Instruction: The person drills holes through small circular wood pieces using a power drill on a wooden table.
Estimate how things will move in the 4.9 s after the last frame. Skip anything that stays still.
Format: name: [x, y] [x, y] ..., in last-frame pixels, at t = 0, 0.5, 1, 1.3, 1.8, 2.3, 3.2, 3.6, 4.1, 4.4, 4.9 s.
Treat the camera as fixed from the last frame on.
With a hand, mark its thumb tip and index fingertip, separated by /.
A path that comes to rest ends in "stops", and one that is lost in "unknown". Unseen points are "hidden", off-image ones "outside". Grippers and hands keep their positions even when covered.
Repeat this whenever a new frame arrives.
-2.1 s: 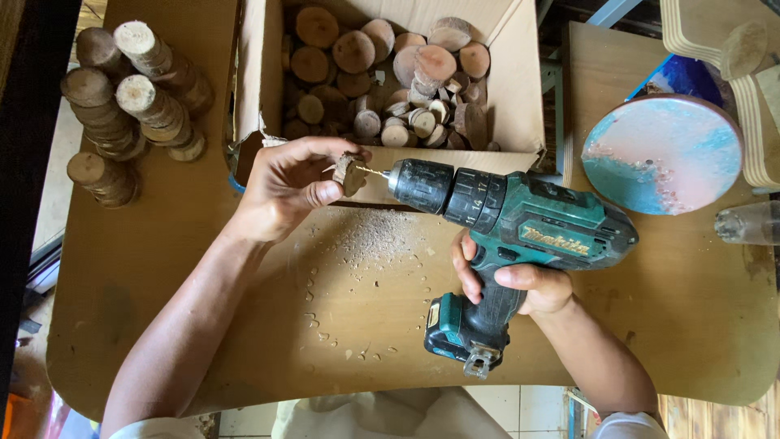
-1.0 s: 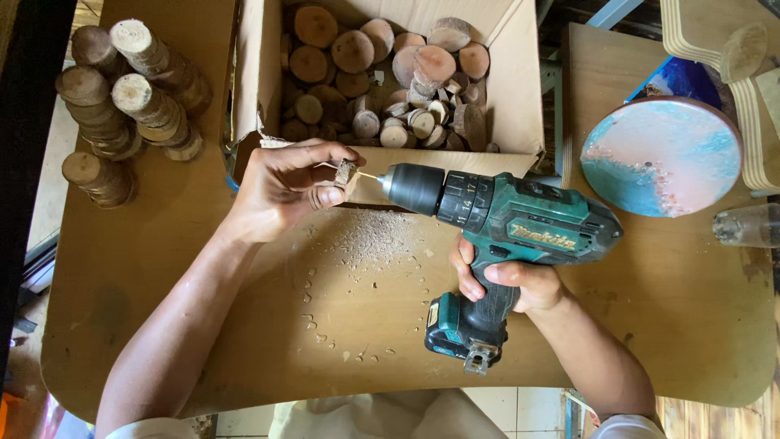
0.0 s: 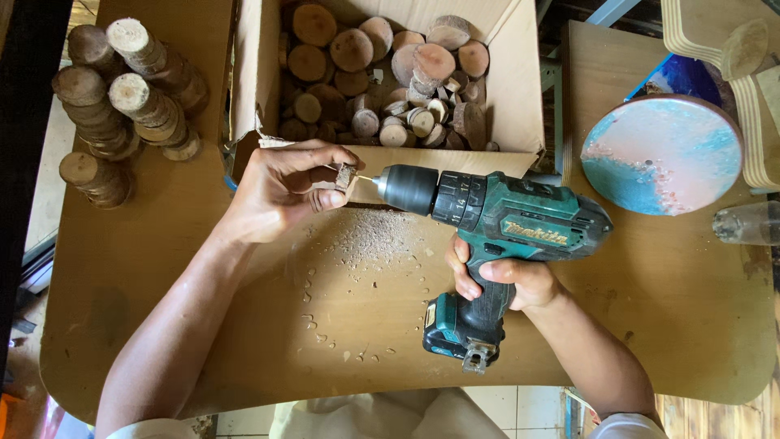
teal Makita cordless drill: [500, 226] [496, 226] [487, 226] [492, 231] [500, 230] [501, 231] [512, 224] [488, 236] [469, 237] [467, 238] [468, 244]
small pale wood disc: [346, 178] [347, 177] [357, 179] [358, 182] [347, 174] [352, 174] [285, 140] [310, 152] [314, 146] [280, 151] [42, 174]
left hand: [348, 202]/[355, 166] [349, 200]/[356, 167] [359, 200]/[366, 166] [356, 206]/[361, 169] [345, 194]/[352, 160] [349, 194]/[353, 159] [306, 159]/[269, 122] [327, 166]/[295, 136] [321, 165]/[311, 129] [299, 179]/[278, 130] [69, 185]/[6, 147]
right hand: [485, 279]/[463, 261] [482, 278]/[462, 260] [470, 279]/[450, 259] [474, 286]/[454, 263] [479, 283]/[459, 262] [479, 282]/[460, 261] [501, 270]/[469, 248] [489, 274]/[455, 264] [477, 272]/[434, 267] [475, 274]/[436, 268] [475, 275]/[441, 272]

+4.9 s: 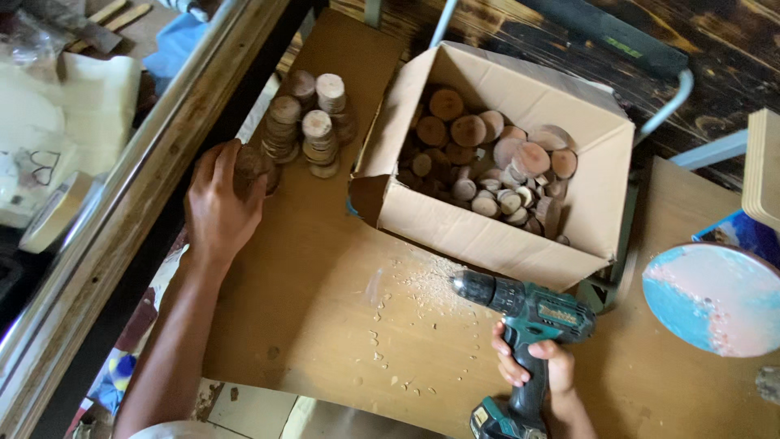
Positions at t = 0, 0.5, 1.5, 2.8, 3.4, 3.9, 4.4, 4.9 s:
dark glossy wood disc with pale mark: hidden hidden hidden hidden [469, 112] [466, 203] [477, 213] [484, 208]
left hand: [259, 176]/[239, 141] [271, 172]/[250, 142] [283, 171]/[253, 129] [440, 112]/[435, 112] [464, 139]/[481, 82] [461, 232]/[465, 181] [473, 241]/[479, 189] [481, 239]/[492, 181]

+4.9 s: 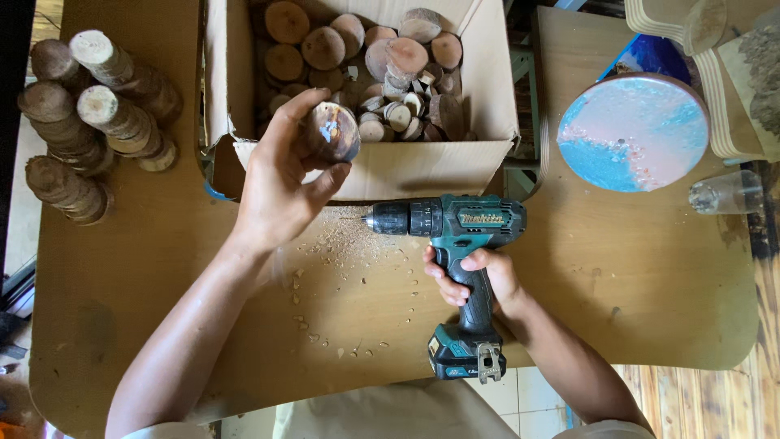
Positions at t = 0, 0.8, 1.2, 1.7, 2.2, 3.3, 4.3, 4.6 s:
dark glossy wood disc with pale mark: [333, 132] [334, 22] hidden hidden hidden hidden hidden hidden
larger wood disc with gray stain: hidden hidden hidden hidden hidden [389, 78] [320, 177] [319, 176]
left hand: [347, 169]/[324, 94] [353, 44]/[323, 8] [336, 83]/[320, 60] [297, 95]/[292, 88] [299, 87]/[298, 86] [361, 103]/[374, 52] [288, 163]/[340, 142] [289, 166]/[340, 142]

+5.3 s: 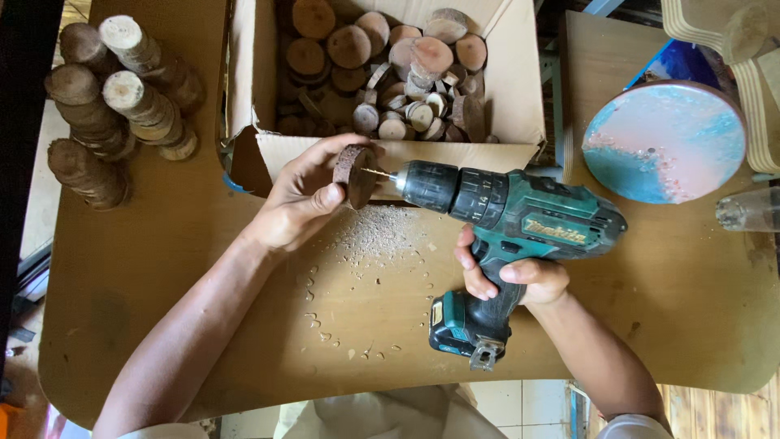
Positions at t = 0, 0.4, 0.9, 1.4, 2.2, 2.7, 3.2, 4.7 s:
teal Makita cordless drill: [517, 227] [522, 227] [521, 226] [522, 228] [520, 238] [521, 243] [522, 244] [519, 227]
larger wood disc with gray stain: [356, 176] [367, 181] [366, 182] [367, 184] [367, 184] [369, 185] [371, 191] [357, 179]
left hand: [339, 189]/[361, 138] [353, 186]/[381, 143] [349, 184]/[382, 146] [353, 192]/[382, 147] [357, 204]/[373, 153] [362, 208]/[377, 154] [354, 199]/[384, 157] [361, 210]/[366, 152]
right hand: [505, 281]/[461, 240] [509, 281]/[465, 242] [507, 280]/[464, 241] [511, 283]/[466, 244] [509, 280]/[466, 258] [509, 285]/[468, 259] [507, 290]/[469, 257] [509, 274]/[480, 261]

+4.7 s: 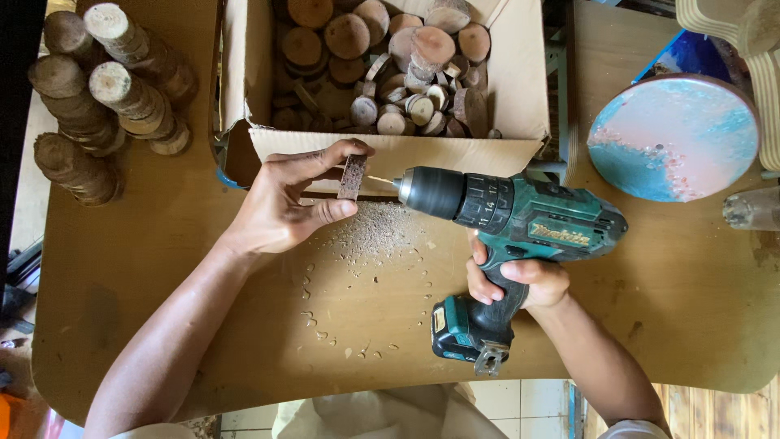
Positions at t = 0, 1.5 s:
teal Makita cordless drill: [520, 228] [505, 225]

